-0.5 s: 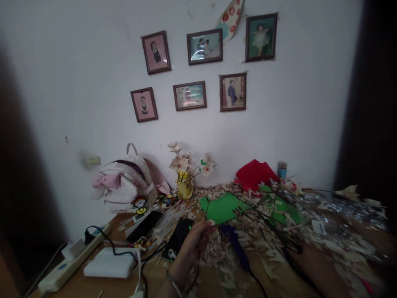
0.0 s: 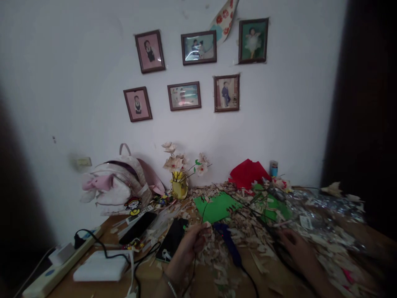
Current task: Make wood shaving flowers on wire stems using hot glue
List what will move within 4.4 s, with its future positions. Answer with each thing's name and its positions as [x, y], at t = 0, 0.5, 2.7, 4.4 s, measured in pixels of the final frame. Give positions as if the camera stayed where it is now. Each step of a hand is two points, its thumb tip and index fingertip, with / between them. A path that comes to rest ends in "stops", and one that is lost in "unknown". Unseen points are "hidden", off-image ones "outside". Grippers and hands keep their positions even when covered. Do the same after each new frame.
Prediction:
large black scissors: [277, 242] [277, 241] [275, 239] [285, 244]
right hand: [279, 232]/[279, 236] [285, 232]/[289, 220] [281, 230]/[281, 237] [254, 252]/[252, 260]

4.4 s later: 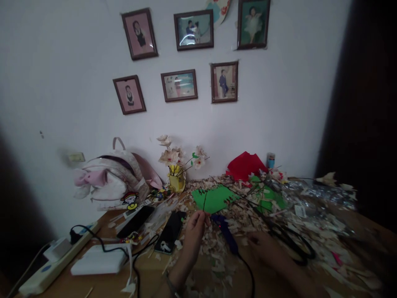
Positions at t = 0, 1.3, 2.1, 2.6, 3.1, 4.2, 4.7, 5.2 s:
wire stem with wood shaving flower: [203, 211] [200, 210] [215, 217] [217, 208] [228, 217] [222, 219] [219, 218] [216, 218]
small wood shaving petal: hidden hidden [247, 232] [225, 232] [225, 233] [228, 231] [220, 214] [221, 208]
left hand: [205, 210]/[207, 220] [202, 212]/[205, 213] [207, 223]/[214, 224] [214, 227]/[217, 229] [221, 232]/[223, 235] [212, 231]/[219, 228] unknown
right hand: [250, 240]/[248, 248] [245, 235]/[247, 246] [248, 225]/[251, 237] [227, 225]/[227, 229] [228, 228]/[226, 232] [230, 228]/[234, 240] [221, 212]/[231, 224] [223, 206]/[226, 220]

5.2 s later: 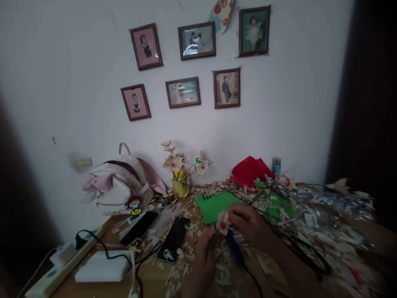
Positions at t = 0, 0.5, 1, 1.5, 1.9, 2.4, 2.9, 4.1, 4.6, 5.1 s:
wire stem with wood shaving flower: [221, 226] [220, 223] [221, 222] [222, 223] [222, 222] [221, 221] [212, 215] [206, 214] [210, 215] [189, 224]
blue hot glue gun: [233, 243] [233, 243] [233, 243] [233, 243] [233, 243] [233, 243] [233, 243] [229, 234] [247, 227] [233, 233]
small wood shaving petal: [226, 216] [227, 219] [227, 218] [228, 218] [229, 216] [228, 215] [227, 231] hidden hidden hidden
left hand: [212, 240]/[219, 233] [214, 239]/[219, 230] [215, 240]/[220, 233] [215, 241]/[221, 233] [215, 240]/[220, 232] [215, 239]/[220, 231] [208, 233]/[213, 226] [209, 226]/[211, 230] [211, 228]/[212, 235] [187, 218]/[186, 228]
right hand: [228, 214]/[232, 229] [228, 214]/[234, 227] [228, 212]/[236, 226] [227, 208]/[231, 225] [229, 206]/[231, 222] [229, 206]/[233, 223] [228, 221]/[235, 238] [233, 245]/[232, 235] [246, 233]/[246, 236] [229, 241]/[229, 240]

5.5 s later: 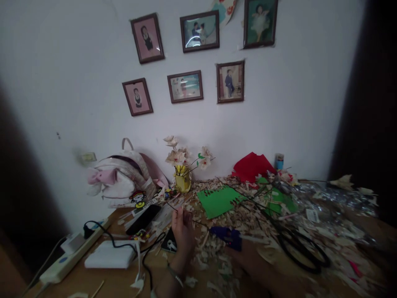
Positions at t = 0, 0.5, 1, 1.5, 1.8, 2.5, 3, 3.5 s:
wire stem with wood shaving flower: [188, 218] [205, 215] [213, 214] [217, 215] [218, 214] [214, 210] [214, 212] [218, 218]
blue hot glue gun: [228, 237] [248, 223] [258, 224] [260, 225] [259, 225] [261, 224] [254, 222] [249, 222]
left hand: [182, 207]/[181, 215] [203, 222]/[205, 223] [207, 222]/[212, 219] [210, 224]/[215, 223] [209, 223]/[214, 222] [209, 221]/[213, 220] [218, 220]/[211, 229] [222, 224]/[215, 233]
right hand: [226, 248]/[224, 242] [239, 228]/[237, 228] [253, 233]/[250, 237] [256, 237]/[253, 243] [253, 235]/[252, 242] [256, 233]/[253, 239] [244, 228]/[244, 232] [244, 228]/[242, 227]

